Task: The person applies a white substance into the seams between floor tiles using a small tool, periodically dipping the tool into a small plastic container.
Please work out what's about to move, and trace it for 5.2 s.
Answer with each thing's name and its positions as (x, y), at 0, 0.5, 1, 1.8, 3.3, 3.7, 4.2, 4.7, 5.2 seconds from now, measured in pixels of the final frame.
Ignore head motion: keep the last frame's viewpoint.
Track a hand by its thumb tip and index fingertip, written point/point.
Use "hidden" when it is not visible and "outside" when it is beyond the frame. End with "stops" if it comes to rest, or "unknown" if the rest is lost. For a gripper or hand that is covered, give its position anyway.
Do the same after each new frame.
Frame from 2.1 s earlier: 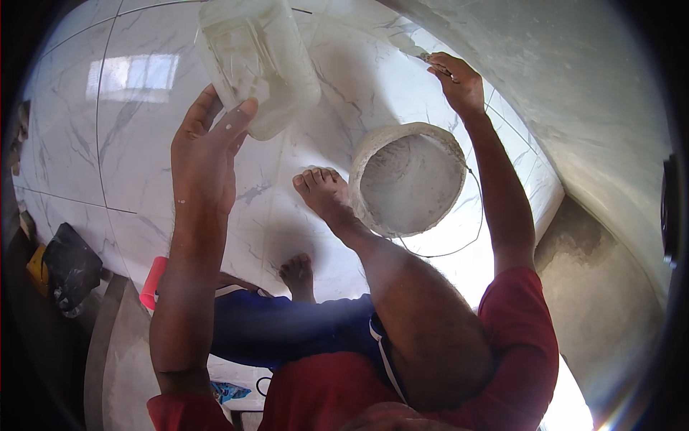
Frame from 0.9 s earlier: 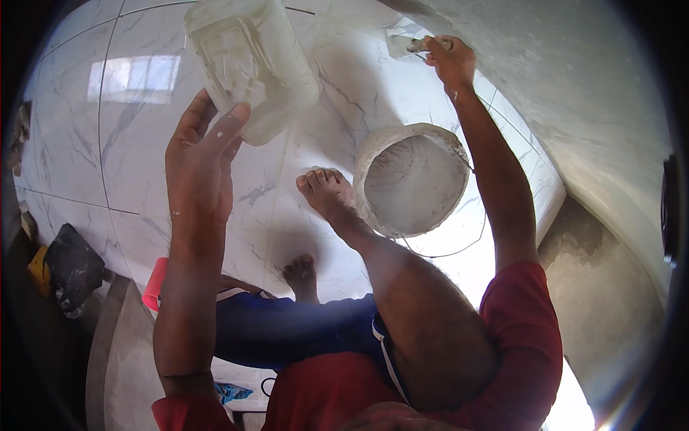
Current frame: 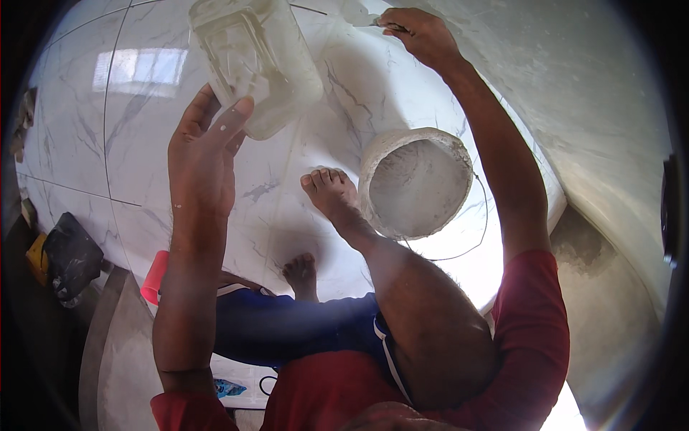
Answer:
white rectangular plastic container: (256, 62) (272, 59) (265, 59) (264, 63) (272, 61) (261, 61) (247, 65) (255, 62) (266, 60)
small putty knife: (377, 20) (435, 61) (451, 63) (433, 61) (414, 49) (453, 72) (365, 23) (376, 24) (427, 51)
left hand: (244, 100)/(228, 83) (258, 95)/(239, 80) (254, 98)/(235, 82) (254, 103)/(235, 84) (261, 97)/(242, 79) (249, 103)/(233, 83) (236, 101)/(221, 86) (242, 99)/(228, 83) (251, 99)/(240, 80)
right hand: (384, 31)/(384, 19) (443, 76)/(442, 62) (459, 66)/(464, 63) (435, 68)/(441, 62) (424, 62)/(422, 49) (457, 86)/(460, 73) (370, 13)/(381, 13) (384, 14)/(392, 17) (436, 44)/(442, 47)

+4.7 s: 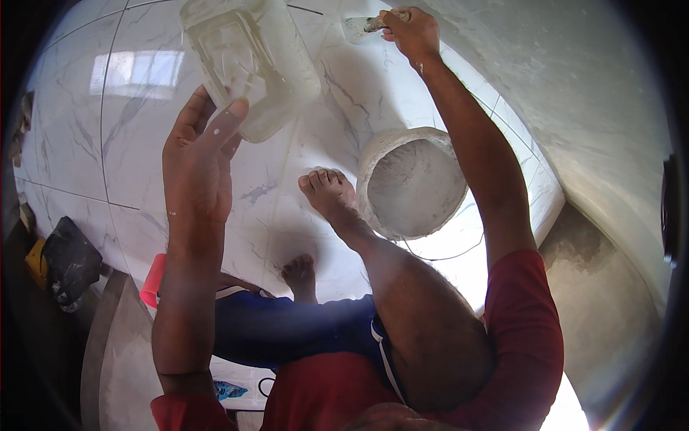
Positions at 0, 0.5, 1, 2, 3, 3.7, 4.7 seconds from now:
white rectangular plastic container: (251, 64) (261, 62) (243, 64) (211, 71) (233, 82) (319, 68) (541, 194)
small putty knife: (372, 24) (424, 50) (467, 83) (352, 30) (385, 56) (353, 110) (557, 234)
left hand: (238, 101)/(224, 85) (247, 100)/(236, 82) (229, 106)/(220, 87) (198, 107)/(191, 93) (218, 125)/(213, 102) (304, 127)/(287, 85) (527, 216)/(530, 171)
right hand: (380, 14)/(388, 17) (433, 43)/(439, 46) (479, 78)/(479, 79) (353, 40)/(360, 29) (424, 49)/(414, 37) (366, 139)/(373, 116) (554, 250)/(557, 236)

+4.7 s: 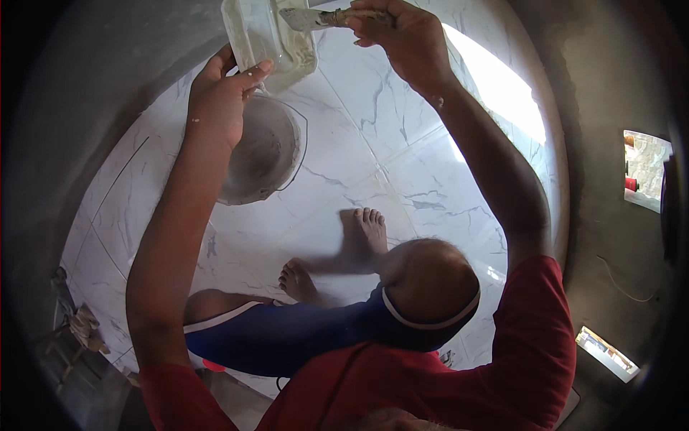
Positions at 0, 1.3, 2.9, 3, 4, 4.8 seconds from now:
white rectangular plastic container: (270, 38) (282, 19) (295, 19) (296, 19) (281, 20) (287, 24)
small putty knife: (332, 18) (391, 82) (386, 97) (386, 97) (302, 37) (308, 30)
left hand: (269, 65)/(248, 48) (283, 48)/(264, 32) (291, 48)/(275, 27) (292, 48)/(276, 27) (285, 49)/(261, 31) (285, 47)/(267, 25)
right hand: (351, 24)/(355, 15) (406, 91)/(404, 87) (396, 106)/(397, 99) (397, 106)/(398, 99) (307, 46)/(308, 38) (314, 33)/(314, 30)

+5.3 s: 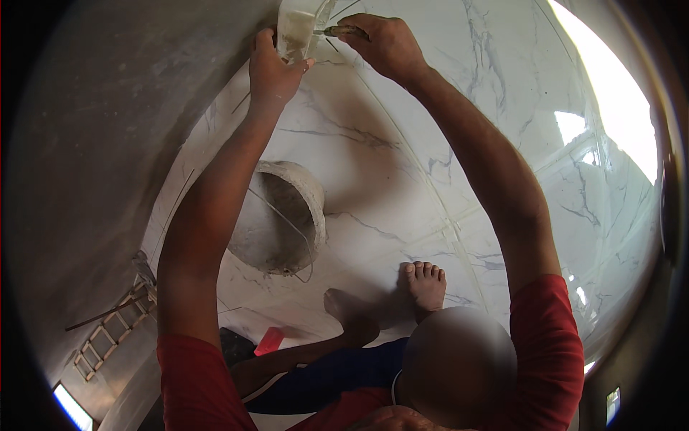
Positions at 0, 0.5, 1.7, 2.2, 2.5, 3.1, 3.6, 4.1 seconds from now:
white rectangular plastic container: (303, 26) (295, 28) (197, 122) (196, 156) stops
small putty knife: (331, 31) (330, 31) (317, 20) (328, 36) (337, 56) (372, 79) (346, 57) (327, 37)
left hand: (311, 59)/(273, 32) (303, 57)/(272, 31) (223, 164)/(211, 130) (222, 198)/(210, 166) (219, 196)/(208, 162) (222, 203)/(209, 169) (223, 209)/(208, 174) (227, 211)/(209, 177)
right hand: (341, 40)/(341, 32) (341, 36)/(333, 27) (321, 22)/(319, 12) (336, 40)/(335, 29) (348, 62)/(345, 54) (391, 89)/(383, 82) (364, 69)/(354, 61) (342, 44)/(331, 36)

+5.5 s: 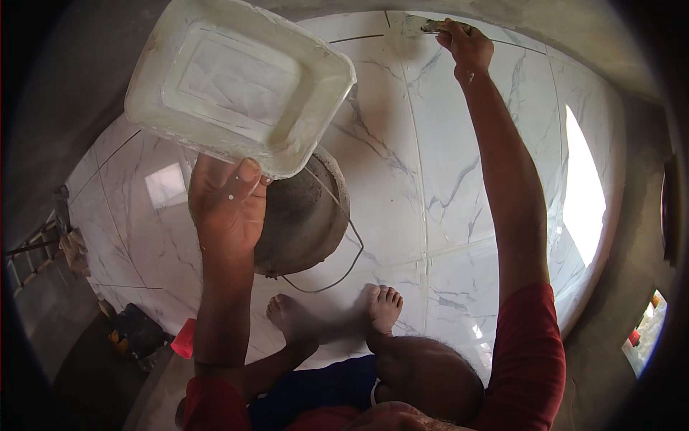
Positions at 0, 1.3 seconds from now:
small putty knife: (431, 26) (415, 26)
right hand: (445, 21)/(447, 28) (423, 33)/(434, 37)

